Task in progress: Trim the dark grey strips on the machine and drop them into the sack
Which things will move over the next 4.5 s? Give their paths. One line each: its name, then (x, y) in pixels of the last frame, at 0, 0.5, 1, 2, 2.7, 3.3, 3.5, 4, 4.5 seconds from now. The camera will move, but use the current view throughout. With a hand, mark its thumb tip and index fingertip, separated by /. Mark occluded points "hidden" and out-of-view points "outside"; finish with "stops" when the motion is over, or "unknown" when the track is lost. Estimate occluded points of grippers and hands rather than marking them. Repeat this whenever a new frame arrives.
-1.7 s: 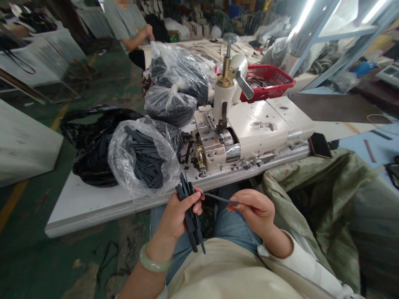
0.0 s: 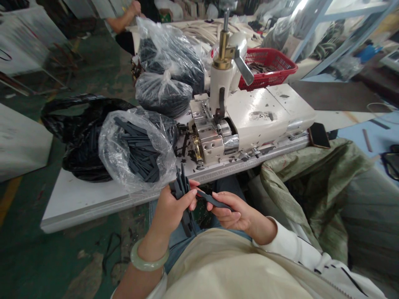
bundle of dark grey strips: (185, 202) (184, 197) (183, 196) (178, 195) (192, 205) (193, 218) (192, 219) (192, 215) (191, 211)
dark grey strip: (214, 201) (209, 197) (212, 201) (221, 140) hidden hidden hidden hidden hidden
dark grey strip: hidden hidden hidden hidden hidden (206, 186) (209, 184) (212, 177) (217, 167)
left hand: (197, 190)/(197, 185) (198, 186)/(195, 181) (196, 184)/(193, 179) (188, 179)/(185, 176) (202, 187)/(205, 182) (208, 199)/(210, 196) (206, 195)/(208, 199) (203, 189)/(203, 197) (202, 190)/(202, 189)
right hand: (213, 194)/(210, 208) (209, 196)/(209, 202) (212, 195)/(199, 195) (221, 136)/(220, 146) unknown

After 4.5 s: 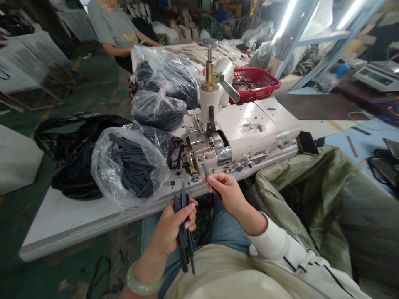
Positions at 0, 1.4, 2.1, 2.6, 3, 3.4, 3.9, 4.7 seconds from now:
bundle of dark grey strips: (185, 228) (191, 232) (191, 243) (188, 230) (179, 220) (182, 217) (177, 216) (186, 232)
dark grey strip: hidden hidden (202, 207) (210, 195) (189, 203) (202, 185) (212, 154) hidden
left hand: (196, 205)/(196, 204) (201, 208)/(209, 202) (197, 201)/(208, 207) (200, 203)/(201, 202) (194, 198)/(190, 203) (192, 196)/(189, 200) (188, 195)/(187, 201) (198, 204)/(203, 197)
right hand: (209, 177)/(206, 183) (314, 193)/(311, 193) (211, 186)/(206, 184) (206, 181)/(203, 179) (184, 196)/(181, 188) (198, 186)/(198, 190) (213, 150)/(215, 160) (303, 189)/(310, 187)

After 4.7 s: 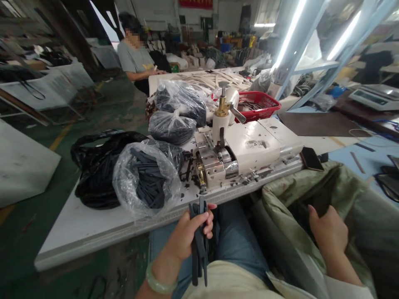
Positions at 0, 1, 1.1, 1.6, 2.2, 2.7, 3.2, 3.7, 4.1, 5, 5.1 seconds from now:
bundle of dark grey strips: (199, 241) (195, 236) (194, 234) (192, 233) (194, 234) (196, 233) (196, 234) (197, 230) (196, 230) (194, 227) (194, 227)
dark grey strip: hidden (212, 205) (211, 206) (213, 211) (216, 221) (217, 227) (219, 229) (217, 229) (218, 229) (214, 224) (214, 224)
left hand: (210, 214)/(214, 207) (203, 208)/(200, 208) (201, 206)/(198, 209) (197, 207)/(193, 209) (203, 208)/(204, 207) (205, 207)/(204, 209) (205, 208)/(207, 210) (207, 207)/(201, 212) (205, 203)/(202, 211) (203, 204)/(198, 207) (204, 204)/(199, 207)
right hand: (311, 203)/(319, 202) (227, 203)/(233, 208) (224, 204)/(231, 210) (228, 203)/(226, 213) (214, 219)/(212, 226) (217, 218)/(208, 230) (217, 223)/(209, 230) (216, 223)/(207, 230) (215, 218)/(207, 231) (227, 247)/(208, 223) (228, 248)/(209, 221)

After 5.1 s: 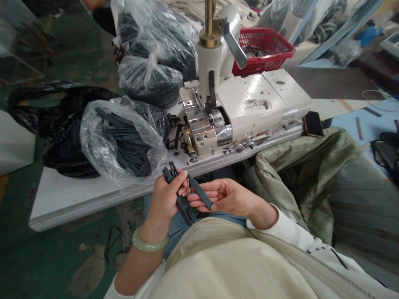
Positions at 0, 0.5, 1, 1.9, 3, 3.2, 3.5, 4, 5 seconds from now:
bundle of dark grey strips: (178, 195) (180, 196) (179, 209) (177, 190) (178, 201) (188, 203) (195, 205) (185, 204) (177, 203)
dark grey strip: (200, 192) (204, 191) (208, 178) (201, 176) (292, 150) hidden hidden hidden hidden
left hand: (189, 173)/(184, 176) (190, 173)/(186, 178) (195, 190)/(191, 189) (190, 171)/(189, 167) (182, 169)/(188, 169) (193, 173)/(200, 169) (203, 181)/(204, 170) (197, 178)/(192, 180) (188, 175)/(183, 183)
right hand: (213, 215)/(194, 190) (209, 202)/(197, 188) (218, 169)/(206, 174) (202, 171)/(202, 182) (291, 153)/(282, 156) (297, 178)/(306, 175) (200, 203)/(210, 213) (208, 186)/(211, 197) (213, 184)/(206, 171)

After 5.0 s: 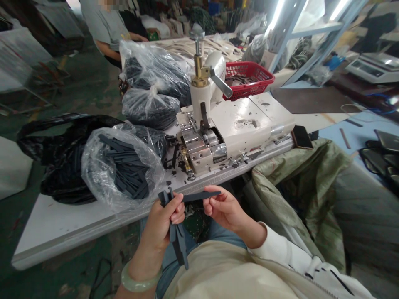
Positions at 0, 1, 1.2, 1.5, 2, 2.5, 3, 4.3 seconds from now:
bundle of dark grey strips: (175, 227) (182, 223) (182, 223) (183, 225) (197, 231) (183, 244) (180, 229) (174, 219)
dark grey strip: (201, 196) (208, 150) (212, 151) (261, 151) hidden hidden hidden hidden
dark grey strip: hidden hidden hidden hidden hidden (206, 200) (205, 200) (209, 154)
left hand: (186, 196)/(180, 204) (189, 192)/(189, 199) (189, 191)/(188, 198) (185, 190)/(194, 193) (212, 201)/(213, 201) (199, 211)/(200, 208) (188, 199)/(188, 196) (179, 194)/(182, 191)
right hand: (210, 203)/(203, 190) (209, 149)/(211, 160) (212, 146)/(214, 156) (260, 155)/(253, 162) (231, 192)/(224, 190) (214, 179)/(212, 184) (223, 208)/(213, 199) (208, 154)/(208, 163)

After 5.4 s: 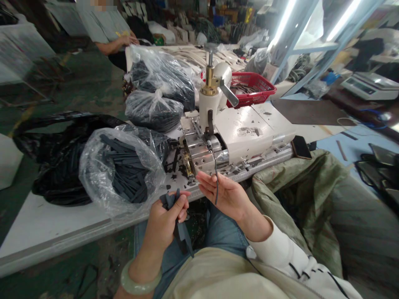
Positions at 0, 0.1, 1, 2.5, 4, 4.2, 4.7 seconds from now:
bundle of dark grey strips: (179, 223) (184, 224) (190, 255) (196, 247) (188, 261) (188, 260) (190, 253)
dark grey strip: (217, 183) (212, 192) (218, 203) (221, 198) (207, 219) (209, 216) (213, 215)
left hand: (188, 196)/(188, 194) (194, 197)/(194, 197) (212, 220)/(207, 220) (214, 213)/(212, 220) (207, 215)/(214, 227) (209, 218)/(210, 227) (211, 219)/(211, 229)
right hand: (217, 174)/(216, 181) (213, 184)/(211, 188) (217, 197)/(224, 201) (225, 189)/(219, 192) (222, 196)/(221, 198) (225, 194)/(223, 192) (219, 201)/(211, 201)

